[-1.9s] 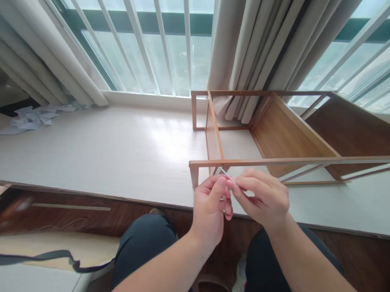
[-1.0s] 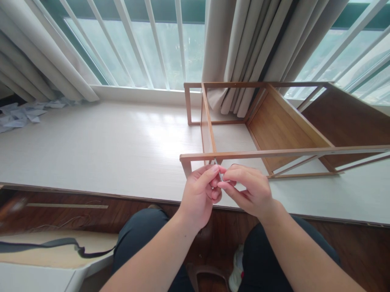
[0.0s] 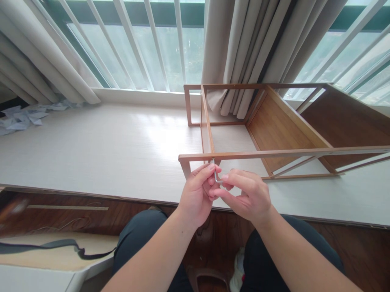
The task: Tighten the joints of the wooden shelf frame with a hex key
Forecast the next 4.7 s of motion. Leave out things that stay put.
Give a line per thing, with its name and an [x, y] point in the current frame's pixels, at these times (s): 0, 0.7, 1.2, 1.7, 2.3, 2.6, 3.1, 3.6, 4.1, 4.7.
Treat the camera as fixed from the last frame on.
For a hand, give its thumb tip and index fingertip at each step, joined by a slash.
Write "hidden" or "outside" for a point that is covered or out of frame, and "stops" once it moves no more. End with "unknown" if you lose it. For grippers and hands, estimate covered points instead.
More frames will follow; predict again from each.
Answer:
right hand: [213, 191]/[219, 184] [223, 191]/[223, 187] [226, 190]/[226, 181] [226, 195]/[223, 187] [223, 178]/[216, 193] [222, 176]/[209, 191] [221, 178]/[211, 185] [217, 178]/[217, 187] [215, 178]/[217, 192] [220, 178]/[220, 192]

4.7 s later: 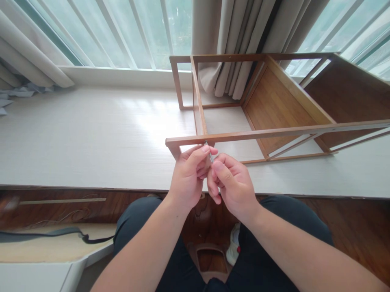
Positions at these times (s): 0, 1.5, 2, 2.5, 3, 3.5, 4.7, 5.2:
right hand: [213, 162]/[213, 177] [214, 162]/[211, 179] [212, 161]/[209, 179] [210, 163]/[206, 179] [209, 166]/[209, 173] [211, 164]/[209, 179] [209, 161]/[220, 176] [205, 163]/[200, 183]

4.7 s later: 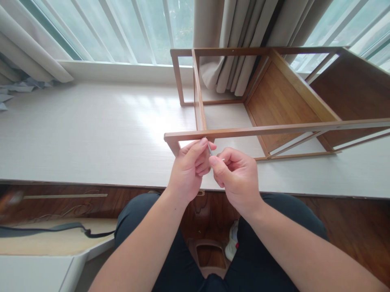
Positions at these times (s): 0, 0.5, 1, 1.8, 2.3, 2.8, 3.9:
right hand: [209, 157]/[221, 174] [205, 159]/[200, 180] [206, 158]/[205, 174] [209, 159]/[205, 176] [210, 155]/[199, 178] [209, 156]/[206, 182] [209, 155]/[213, 182]

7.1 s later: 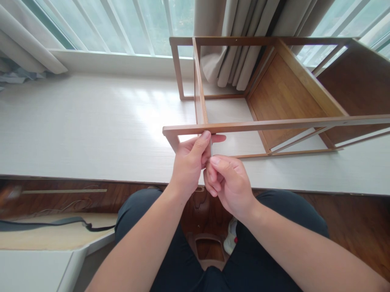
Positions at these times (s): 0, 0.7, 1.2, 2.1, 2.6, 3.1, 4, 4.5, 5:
silver hex key: [211, 149] [221, 148] [224, 144] [260, 144] [293, 143] [264, 128] [158, 206] [161, 220] [157, 224]
wooden shelf frame: [292, 96] [292, 95] [277, 98] [256, 102] [240, 101] [234, 107] [223, 117] stops
left hand: [212, 127]/[222, 143] [212, 136]/[232, 140] unknown
right hand: [211, 157]/[216, 183] [221, 153]/[224, 181] [224, 151]/[228, 177] [250, 162]/[247, 180] [276, 161]/[268, 174] [254, 146]/[258, 165] [155, 227]/[186, 230] [157, 236]/[188, 234] [152, 246]/[187, 239]

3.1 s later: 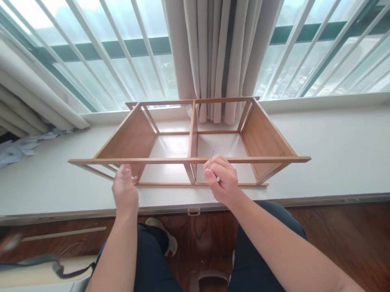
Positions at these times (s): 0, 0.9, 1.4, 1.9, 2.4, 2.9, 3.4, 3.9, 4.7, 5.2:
silver hex key: [211, 159] [148, 218] [151, 230] [147, 233] [145, 237] [145, 239] [144, 239] [145, 243] hidden hidden
wooden shelf frame: [201, 144] [196, 152] [196, 152] [196, 152] [196, 152] [196, 152] [196, 152] [196, 152] [196, 152] [200, 141]
small screw: hidden outside hidden hidden hidden hidden hidden hidden [223, 250] [264, 174]
right hand: [207, 171]/[212, 183] [145, 233]/[168, 238] [147, 243]/[171, 244] [143, 250]/[171, 247] [141, 253]/[170, 249] [141, 255]/[170, 251] [140, 256]/[169, 251] [140, 255]/[169, 251] [175, 250]/[183, 248] [196, 264]/[197, 252]

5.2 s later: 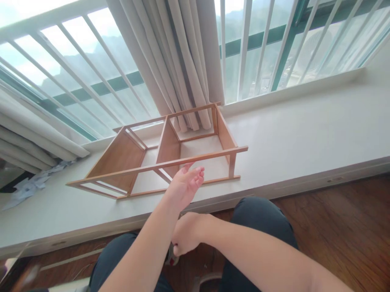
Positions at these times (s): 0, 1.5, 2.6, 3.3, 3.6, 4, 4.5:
silver hex key: hidden hidden hidden hidden [174, 212] [201, 178] [205, 169]
wooden shelf frame: [169, 152] [151, 152] [153, 149] stops
left hand: [201, 169]/[197, 159] [202, 164]/[195, 166] [205, 160]/[203, 155] [204, 157]/[208, 150] [205, 156]/[210, 151] [204, 160]/[211, 149] [202, 160]/[212, 148]
right hand: [173, 256]/[179, 248] [180, 250]/[173, 252] [175, 252]/[180, 248] [174, 246]/[180, 242] [179, 225]/[187, 227] [202, 191]/[216, 195] [206, 177]/[218, 182]

